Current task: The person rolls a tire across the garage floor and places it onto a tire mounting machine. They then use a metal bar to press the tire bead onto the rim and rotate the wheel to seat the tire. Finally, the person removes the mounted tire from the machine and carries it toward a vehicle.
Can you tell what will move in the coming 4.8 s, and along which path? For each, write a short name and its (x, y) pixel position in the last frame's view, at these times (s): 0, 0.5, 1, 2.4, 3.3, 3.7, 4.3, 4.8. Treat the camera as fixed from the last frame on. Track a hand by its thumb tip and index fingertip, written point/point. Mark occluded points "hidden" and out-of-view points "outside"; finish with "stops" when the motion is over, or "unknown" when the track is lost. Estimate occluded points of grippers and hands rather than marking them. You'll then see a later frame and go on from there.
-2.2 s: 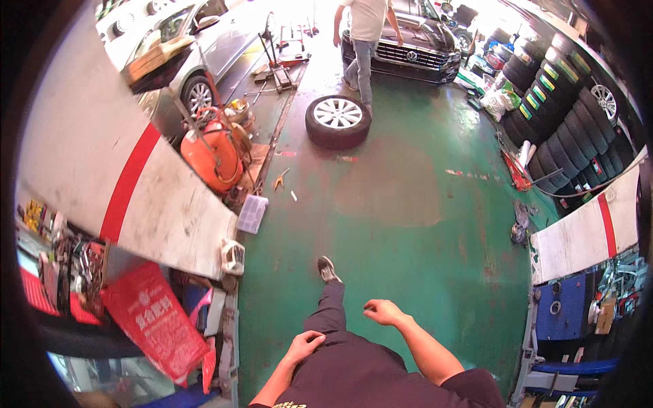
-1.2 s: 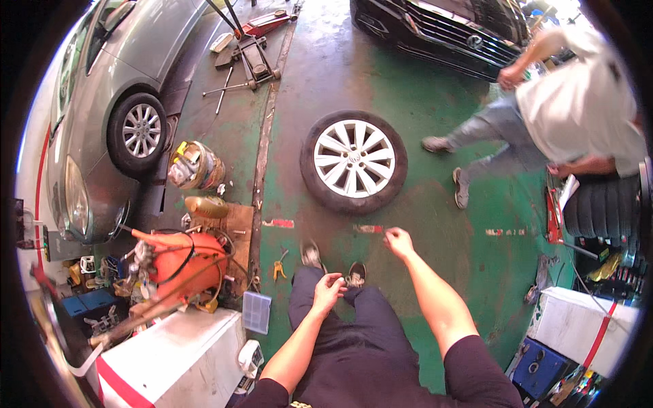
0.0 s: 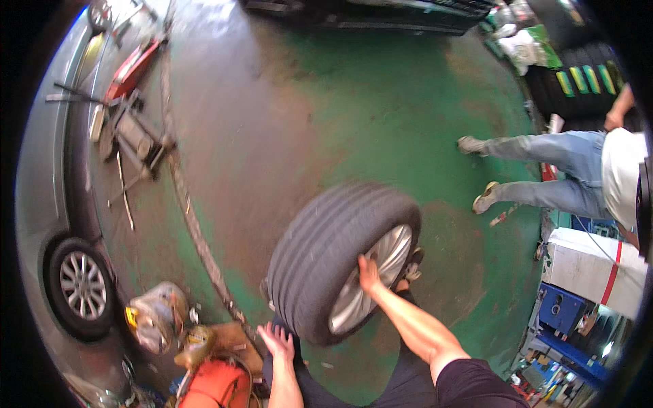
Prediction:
car tire on silver alloy wheel: (344, 262) (414, 191) (481, 132) (518, 48) (520, 6) outside outside outside
left hand: (257, 329)/(269, 323) (341, 247)/(321, 243) (463, 168)/(434, 154) (500, 50)/(495, 52) (523, 3)/(508, 1) outside outside outside
right hand: (356, 255)/(356, 267) (471, 171)/(445, 168) (506, 158)/(489, 175) (540, 56)/(541, 68) (526, 15)/(519, 13) outside outside outside

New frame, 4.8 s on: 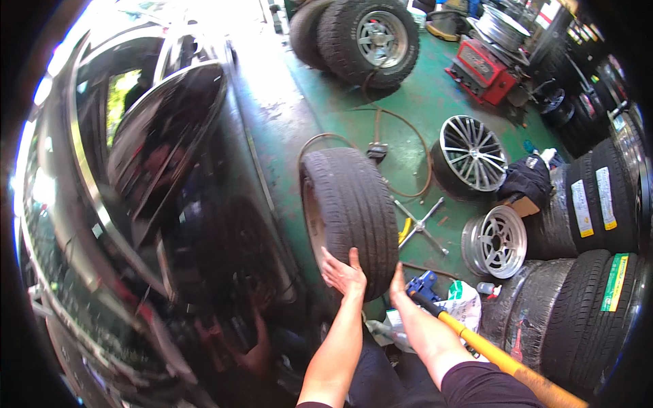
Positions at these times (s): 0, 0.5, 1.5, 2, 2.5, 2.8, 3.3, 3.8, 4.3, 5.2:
car tire on silver alloy wheel: (349, 219) (361, 153) (438, 96) (458, 117) (474, 125) (488, 127) (502, 139) (507, 147) (505, 153) (486, 134)
left hand: (355, 247)/(321, 247) (351, 185)/(323, 170) (426, 88)/(426, 78) (409, 93)/(407, 108) (434, 105)/(444, 125) (469, 105)/(467, 125) (515, 118)/(502, 122) (523, 114)/(514, 115) (498, 128)/(488, 133) (479, 113)/(481, 122)
right hand: (401, 260)/(392, 262) (401, 176)/(393, 189) (432, 102)/(435, 124) (473, 114)/(469, 131) (506, 127)/(508, 136) (516, 125)/(517, 129) (537, 156)/(532, 165) (536, 162)/(529, 171) (533, 158)/(522, 164) (543, 98)/(543, 102)

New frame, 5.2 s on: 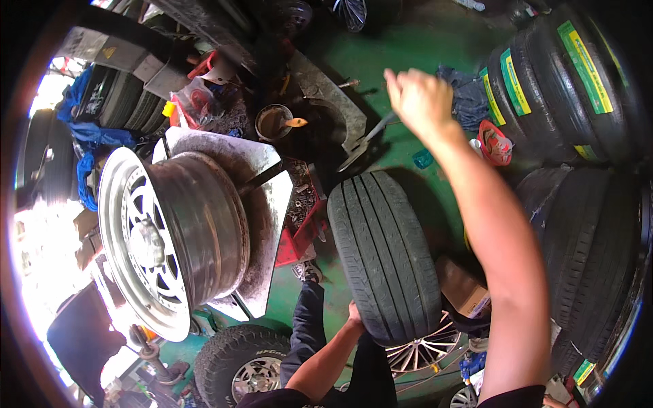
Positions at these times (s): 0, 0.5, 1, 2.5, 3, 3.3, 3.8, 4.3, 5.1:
car tire on silver alloy wheel: (384, 255) (368, 227) (372, 210) (370, 231) (370, 231) (370, 231) (370, 231) (370, 231) (352, 200)
bare silver six-spoke rim: (171, 240) (171, 240) (171, 240) (161, 251) (329, 406) (420, 395) (425, 361) (419, 341) (453, 363)
bead breaker lever with black knob: (382, 124) (422, 72) (413, 79) hidden (390, 79) stops
left hand: (357, 292)/(372, 285) (322, 256)/(332, 253) (324, 219)/(310, 214) (119, 241)/(124, 236) (150, 300)/(144, 274) (388, 322)/(379, 317) (424, 319)/(415, 309) (404, 325)/(402, 311) (309, 230)/(332, 229)
right hand: (387, 73)/(404, 90) (436, 23)/(437, 25) (418, 35)/(414, 33) (195, 230)/(205, 211) outside/(393, 401) (417, 398)/(424, 395) (426, 375)/(430, 373) (423, 370)/(424, 368) (371, 202)/(408, 206)

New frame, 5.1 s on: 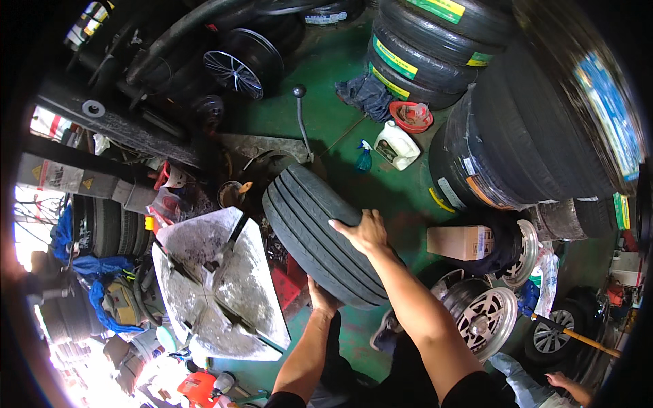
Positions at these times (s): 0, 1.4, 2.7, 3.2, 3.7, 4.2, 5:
car tire on silver alloy wheel: (326, 235) (353, 271) (335, 215) (324, 220) (333, 222) (340, 223) (331, 224)
bead breaker lever with black knob: (302, 122) (302, 122) (323, 101) (306, 107) (315, 121) stops
left hand: (309, 277)/(327, 267) (340, 312)/(356, 305) (347, 223)/(312, 206) (328, 203)/(297, 189) (322, 200)/(292, 189) (328, 203)/(281, 193) (312, 237)/(277, 237)
right hand: (337, 226)/(369, 213) (407, 268)/(405, 276) (314, 73)/(320, 75) (285, 76)/(295, 77) (298, 106)/(312, 97) (332, 258)/(353, 220) (339, 241)/(365, 226)

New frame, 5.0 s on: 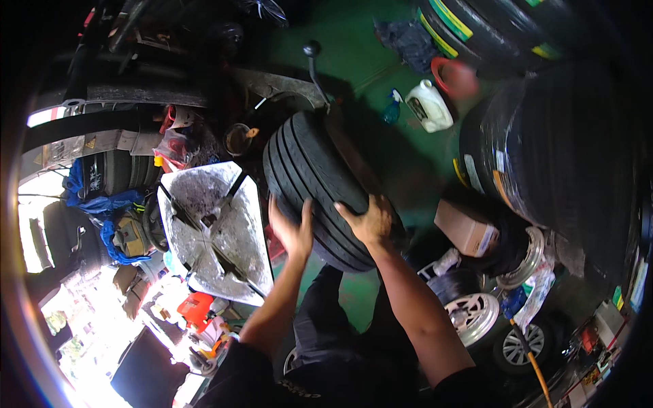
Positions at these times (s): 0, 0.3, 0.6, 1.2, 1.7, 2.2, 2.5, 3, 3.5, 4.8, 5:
car tire on silver alloy wheel: (332, 190) (334, 173) (347, 185) (320, 205) (343, 237) (361, 265) (374, 263) (385, 250) (382, 234) (415, 229) (415, 229)
cardboard box draped with black cloth: (482, 231) (482, 231) (482, 231) (482, 231) (482, 231) (482, 231) (482, 231) (483, 234) (485, 237) (494, 262) (519, 291)
left hand: (310, 199)/(275, 193) (359, 212)/(326, 213) (391, 196)/(348, 200) (377, 236)/(335, 225) (347, 259)/(317, 241) (324, 305)/(343, 292) (338, 305)/(351, 300) (332, 280)/(333, 275) (307, 273)/(323, 260) (496, 236)/(488, 236) (533, 270)/(519, 268)
right hand: (336, 208)/(369, 195) (386, 182)/(408, 173) (423, 153)/(425, 155) (418, 204)/(423, 202) (359, 303)/(368, 293) (400, 251)/(408, 234) (433, 243)/(431, 235) (438, 201)/(441, 206) (468, 256)/(480, 221) (531, 287)/(524, 283) (551, 317)/(544, 316)

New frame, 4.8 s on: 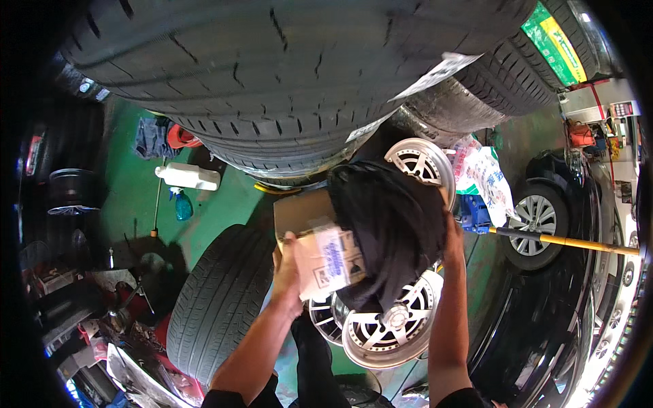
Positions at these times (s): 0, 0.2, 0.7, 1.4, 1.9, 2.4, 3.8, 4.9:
car tire on silver alloy wheel: (219, 301) (219, 301) (219, 301) (222, 329) (258, 293) (206, 261) (137, 321) (136, 317)
bead breaker lever with black knob: (128, 301) (128, 301) (128, 301) (128, 301) (128, 301) (128, 301) (94, 220) (94, 250)
cardboard box draped with black cloth: (362, 237) (430, 232) (442, 167) (438, 166) (438, 166) (438, 166) hidden hidden
left hand: (284, 237)/(298, 235) (365, 223)/(367, 228) (378, 292)/(383, 289) (246, 370)/(243, 349) (266, 343)/(275, 321) (220, 324)/(232, 309) (127, 319)/(127, 326) (168, 335)/(147, 332)
right hand: (443, 207)/(437, 209) (512, 205)/(506, 208) (478, 166)/(475, 170) (211, 302)/(216, 292) (265, 209)/(272, 215) (232, 232)/(251, 216) (70, 193)/(76, 185) (63, 239)/(66, 237)

